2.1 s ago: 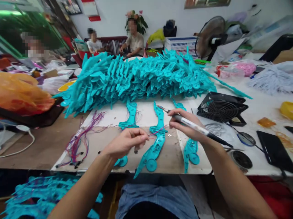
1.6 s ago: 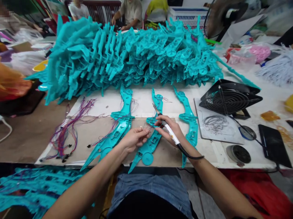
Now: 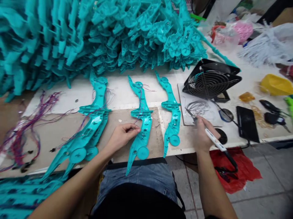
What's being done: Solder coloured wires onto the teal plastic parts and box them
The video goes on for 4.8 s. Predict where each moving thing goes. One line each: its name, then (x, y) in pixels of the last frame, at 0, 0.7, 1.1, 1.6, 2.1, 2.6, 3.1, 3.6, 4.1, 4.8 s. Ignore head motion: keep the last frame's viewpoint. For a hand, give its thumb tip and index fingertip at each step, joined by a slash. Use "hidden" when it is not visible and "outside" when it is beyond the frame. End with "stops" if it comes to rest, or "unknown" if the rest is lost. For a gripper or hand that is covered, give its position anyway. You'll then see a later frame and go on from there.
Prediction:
white and black soldering iron: (212, 137) (174, 169) (170, 175) (171, 174) (154, 144) (161, 143) (179, 163) (174, 167) (179, 169) (179, 169)
right hand: (199, 120)/(196, 117) (157, 153)/(151, 147) (154, 155)/(149, 150) (156, 154)/(151, 149) (142, 132)/(138, 124) (147, 129)/(145, 119) (160, 144)/(155, 142) (157, 146)/(152, 144) (160, 146)/(155, 142) (160, 147)/(155, 143)

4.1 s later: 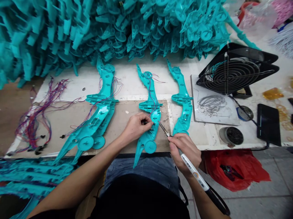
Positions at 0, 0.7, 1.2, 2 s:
white and black soldering iron: (192, 170) (193, 169) (198, 160) (190, 141)
teal plastic bow part: (155, 115) (155, 115) (155, 115) (148, 113)
red and blue wire: (152, 113) (152, 113) (152, 113) (142, 115)
left hand: (151, 123)/(151, 124) (151, 123)/(151, 125) (151, 124)/(151, 125) (142, 135)/(139, 118)
right hand: (171, 143)/(166, 138) (171, 144)/(166, 139) (178, 135)/(174, 130) (178, 123)/(179, 113)

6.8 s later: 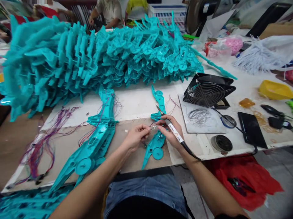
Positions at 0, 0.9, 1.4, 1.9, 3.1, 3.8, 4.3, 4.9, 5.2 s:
white and black soldering iron: (174, 131) (198, 168) (196, 170) (197, 171) (211, 174) (222, 161) (203, 174) (197, 173) (201, 172)
red and blue wire: (153, 126) (169, 113) (169, 113) (169, 113) (171, 115) (173, 116) (172, 114) stops
left hand: (154, 127)/(149, 131) (162, 133)/(159, 134) (162, 133)/(159, 134) (162, 132)/(159, 133) (163, 134)/(159, 135) (166, 135)/(162, 137) (166, 134)/(161, 135) stops
right hand: (159, 125)/(162, 117) (179, 149)/(176, 146) (177, 151)/(174, 147) (178, 151)/(174, 147) (195, 150)/(193, 146) (209, 139)/(206, 135) (185, 152)/(183, 146) (179, 154)/(177, 148) (183, 153)/(181, 146)

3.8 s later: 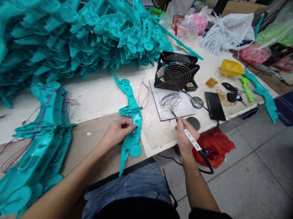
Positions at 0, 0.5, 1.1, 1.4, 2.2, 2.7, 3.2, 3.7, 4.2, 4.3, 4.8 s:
white and black soldering iron: (192, 139) (172, 158) (167, 159) (171, 157) (152, 134) (147, 143) (168, 164) (163, 167) (163, 170) (160, 169) (167, 163)
red and blue wire: (142, 102) (141, 101) (141, 100) (141, 100) (139, 101) stops
left hand: (136, 126)/(133, 128) (136, 124)/(132, 126) (135, 123)/(132, 126) (135, 123)/(132, 126) (134, 125)/(133, 125) (130, 129)/(131, 130) (129, 131)/(130, 132) stops
right hand: (180, 120)/(178, 117) (156, 140)/(153, 134) (151, 142)/(146, 137) (154, 140)/(150, 135) (141, 122)/(138, 113) (133, 129)/(129, 120) (148, 146)/(142, 145) (146, 149)/(139, 146) (145, 150)/(138, 148) (145, 150)/(138, 148) (150, 147)/(147, 137)

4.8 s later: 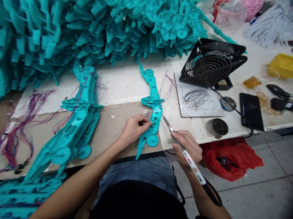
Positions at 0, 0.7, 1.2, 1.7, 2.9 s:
white and black soldering iron: (191, 163) (182, 153) (166, 146) (179, 142) (127, 136)
teal plastic bow part: (156, 111) (156, 111) (156, 111) (151, 109) (75, 102)
left hand: (150, 122)/(150, 125) (142, 118)/(142, 114) (139, 121)/(139, 122) (147, 127)/(137, 111) (67, 111)/(55, 93)
right hand: (173, 143)/(171, 132) (171, 134)/(172, 125) (158, 131)/(158, 120) (168, 126)/(171, 116) (111, 124)/(118, 111)

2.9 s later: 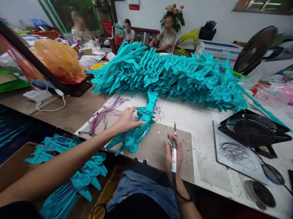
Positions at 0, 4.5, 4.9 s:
white and black soldering iron: (174, 157) (206, 150) (207, 87)
left hand: (144, 122)/(138, 109) (105, 123)/(103, 122) (171, 65)/(168, 68)
right hand: (166, 143)/(172, 135) (195, 134)/(194, 129) (200, 78)/(203, 75)

